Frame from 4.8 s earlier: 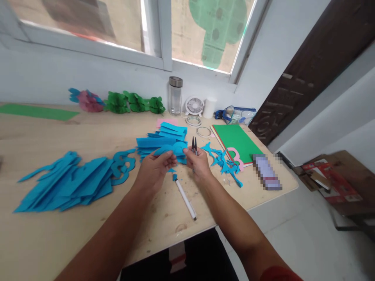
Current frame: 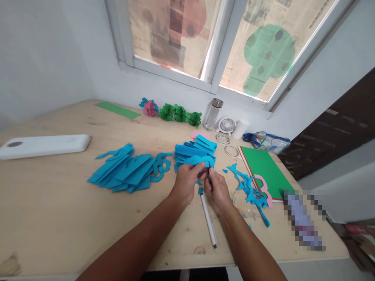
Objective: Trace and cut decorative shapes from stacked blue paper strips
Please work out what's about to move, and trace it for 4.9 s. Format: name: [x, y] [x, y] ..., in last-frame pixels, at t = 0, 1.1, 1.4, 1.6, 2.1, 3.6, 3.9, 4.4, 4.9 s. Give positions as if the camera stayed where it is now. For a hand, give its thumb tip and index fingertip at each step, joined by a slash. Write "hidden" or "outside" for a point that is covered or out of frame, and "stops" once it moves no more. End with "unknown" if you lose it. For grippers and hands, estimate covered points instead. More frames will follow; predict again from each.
folded blue paper cutout: [203, 162] [204, 162] [205, 162] [205, 162] [205, 163] [206, 160] [206, 159] [207, 159] [209, 158]
right hand: [211, 167]/[208, 186] [209, 168]/[204, 184] stops

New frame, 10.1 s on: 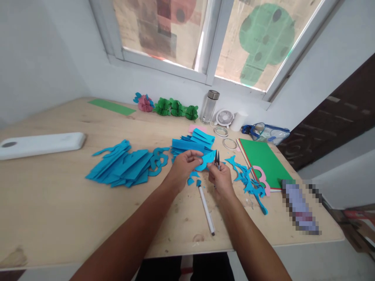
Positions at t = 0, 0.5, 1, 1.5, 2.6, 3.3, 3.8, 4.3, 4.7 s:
small black thread snips: [217, 161] [218, 160] [212, 164] [218, 166] [206, 171] stops
folded blue paper cutout: [206, 160] [207, 160] [199, 169] [203, 155] [206, 153] stops
left hand: [206, 160]/[202, 156] [207, 163]/[205, 157] [205, 160]/[200, 163] [198, 155]/[191, 155] [204, 158]/[200, 159] [204, 157]/[200, 160] [204, 157]/[200, 161] [204, 157]/[201, 161] [205, 157]/[202, 158]
right hand: [207, 163]/[215, 170] [210, 161]/[214, 168] [203, 167]/[207, 171] [220, 157]/[209, 165] [207, 159]/[205, 180] stops

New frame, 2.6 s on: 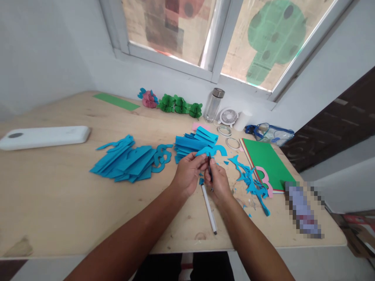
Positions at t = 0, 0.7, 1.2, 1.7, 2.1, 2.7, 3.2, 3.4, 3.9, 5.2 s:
right hand: [212, 158]/[208, 179] [212, 158]/[208, 179] [212, 158]/[209, 180] [212, 158]/[209, 180] [212, 158]/[209, 180] [212, 158]/[210, 179] [211, 158]/[210, 179] [210, 158]/[209, 178] [210, 157]/[207, 176] [209, 158]/[201, 173]

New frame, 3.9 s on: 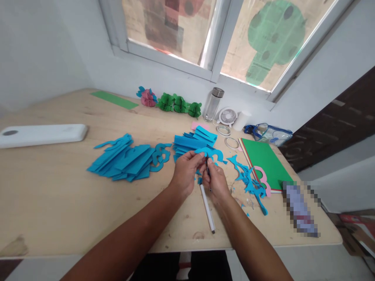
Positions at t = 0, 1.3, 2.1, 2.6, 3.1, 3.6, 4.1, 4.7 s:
folded blue paper cutout: [209, 154] [207, 157] [203, 161] [205, 159] [205, 156] stops
left hand: [208, 155]/[203, 159] [207, 155]/[199, 159] [203, 157]/[195, 158] [209, 157]/[203, 159] stops

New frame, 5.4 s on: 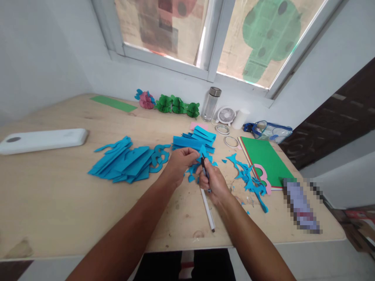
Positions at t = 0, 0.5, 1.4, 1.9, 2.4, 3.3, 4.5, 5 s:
small black thread snips: [204, 168] [204, 168] [204, 168] [205, 168] [211, 166] [223, 158] [221, 160] [228, 158]
folded blue paper cutout: [203, 155] [202, 157] [202, 158] [202, 158] [203, 157] [205, 161] [206, 160] [210, 157]
left hand: [201, 156]/[197, 159] [201, 157]/[197, 160] [201, 158]/[198, 162] [201, 158]/[198, 160] [205, 160]/[201, 154] [203, 154]/[200, 160] [208, 162]/[202, 162] [211, 162]/[206, 157]
right hand: [204, 157]/[198, 173] [204, 157]/[198, 173] [204, 158]/[198, 173] [205, 157]/[199, 173] [212, 155]/[204, 168] [212, 158]/[215, 161] [211, 158]/[214, 162] [218, 156]/[220, 160]

